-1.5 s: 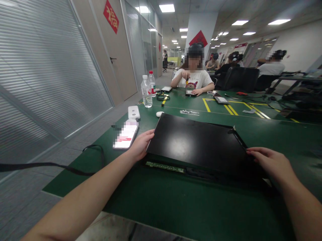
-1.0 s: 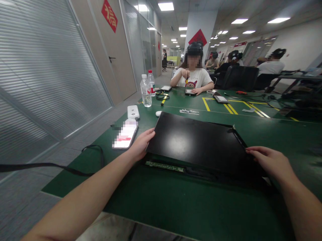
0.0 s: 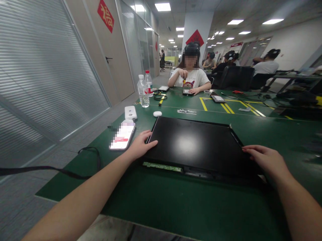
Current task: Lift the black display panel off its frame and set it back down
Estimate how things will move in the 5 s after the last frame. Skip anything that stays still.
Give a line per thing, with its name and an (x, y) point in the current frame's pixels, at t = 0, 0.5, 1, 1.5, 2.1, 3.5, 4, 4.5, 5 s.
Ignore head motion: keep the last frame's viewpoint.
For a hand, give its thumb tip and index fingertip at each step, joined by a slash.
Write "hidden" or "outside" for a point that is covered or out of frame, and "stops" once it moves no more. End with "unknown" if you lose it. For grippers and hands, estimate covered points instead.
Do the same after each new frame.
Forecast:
left hand: (158, 142)/(156, 134) (158, 144)/(156, 137) (157, 145)/(156, 138) (157, 145)/(156, 138) (157, 145)/(155, 137) (159, 156)/(163, 144) (156, 162)/(164, 154) (157, 161)/(164, 160) (158, 160)/(163, 161)

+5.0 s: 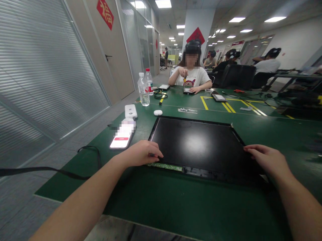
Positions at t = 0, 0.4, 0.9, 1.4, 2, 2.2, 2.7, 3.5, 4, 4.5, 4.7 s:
left hand: (158, 160)/(163, 160) (158, 160)/(163, 161) (159, 160)/(164, 158) (149, 141)/(153, 137) (149, 142)/(154, 137) (149, 142)/(155, 137) (148, 141)/(151, 134) (149, 138)/(155, 134) (152, 136)/(152, 129) (154, 139)/(149, 128) (155, 138)/(152, 129)

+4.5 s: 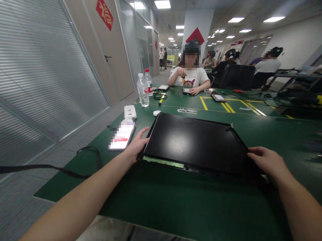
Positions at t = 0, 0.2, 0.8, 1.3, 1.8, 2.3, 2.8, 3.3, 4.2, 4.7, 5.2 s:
black display panel: (197, 141) (197, 141) (196, 142) (196, 141) (197, 138) (202, 136) (213, 136) (250, 126) (278, 134) hidden hidden
left hand: (153, 139)/(149, 129) (154, 139)/(152, 129) (155, 133)/(158, 131) (159, 137)/(157, 130) (157, 135)/(157, 125) (156, 133)/(156, 123) (156, 135)/(159, 130) (158, 141)/(160, 134) (161, 149)/(164, 144) stops
right hand: (248, 153)/(247, 151) (248, 152)/(247, 151) (248, 153)/(247, 152) (246, 152)/(247, 150) (249, 145)/(246, 145) (257, 142)/(252, 139) (273, 143)/(267, 142) (296, 144)/(289, 137) (298, 151)/(307, 151) unknown

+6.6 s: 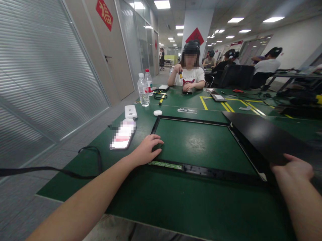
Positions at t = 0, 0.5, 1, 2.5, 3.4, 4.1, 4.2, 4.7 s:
black display panel: (269, 136) (270, 136) (270, 137) (265, 129) (217, 131) (189, 131) (189, 131) (192, 133)
left hand: (161, 150)/(165, 145) (161, 150)/(165, 145) (162, 151)/(165, 145) (162, 147)/(163, 144) (147, 126)/(157, 126) (139, 125)/(144, 116) (140, 126)/(145, 116) (147, 134)/(153, 119)
right hand: (282, 157)/(289, 154) (281, 158)/(289, 155) (280, 156)/(289, 154) (286, 147)/(297, 146) (278, 146)/(278, 142) (248, 146)/(241, 140) (249, 146)/(243, 140) (248, 147)/(247, 139)

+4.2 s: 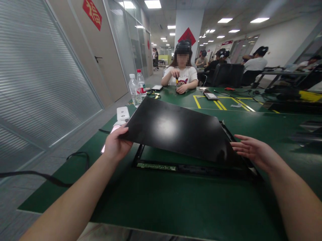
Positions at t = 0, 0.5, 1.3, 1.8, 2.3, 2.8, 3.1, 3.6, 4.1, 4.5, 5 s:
black display panel: (181, 131) (184, 133) (187, 136) (188, 137) (188, 138) (188, 138) (188, 138) stops
left hand: (130, 129)/(135, 118) (138, 137)/(145, 121) (143, 142)/(150, 124) (146, 144)/(152, 127) (146, 145)/(152, 128) (147, 136)/(151, 128) (147, 136)/(150, 127) (149, 139)/(150, 129) stops
right hand: (239, 143)/(234, 136) (239, 143)/(238, 136) (240, 143)/(239, 138) (241, 142)/(240, 140) (241, 143)/(239, 142) (239, 144)/(238, 143) (239, 144)/(237, 144) (238, 143)/(237, 145) (238, 144)/(235, 145) stops

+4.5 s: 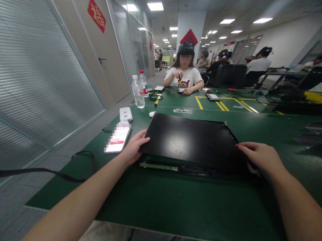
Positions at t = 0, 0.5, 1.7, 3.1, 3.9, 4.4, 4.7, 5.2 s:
left hand: (151, 139)/(153, 129) (152, 140)/(151, 130) (150, 138)/(151, 129) (151, 144)/(152, 136) stops

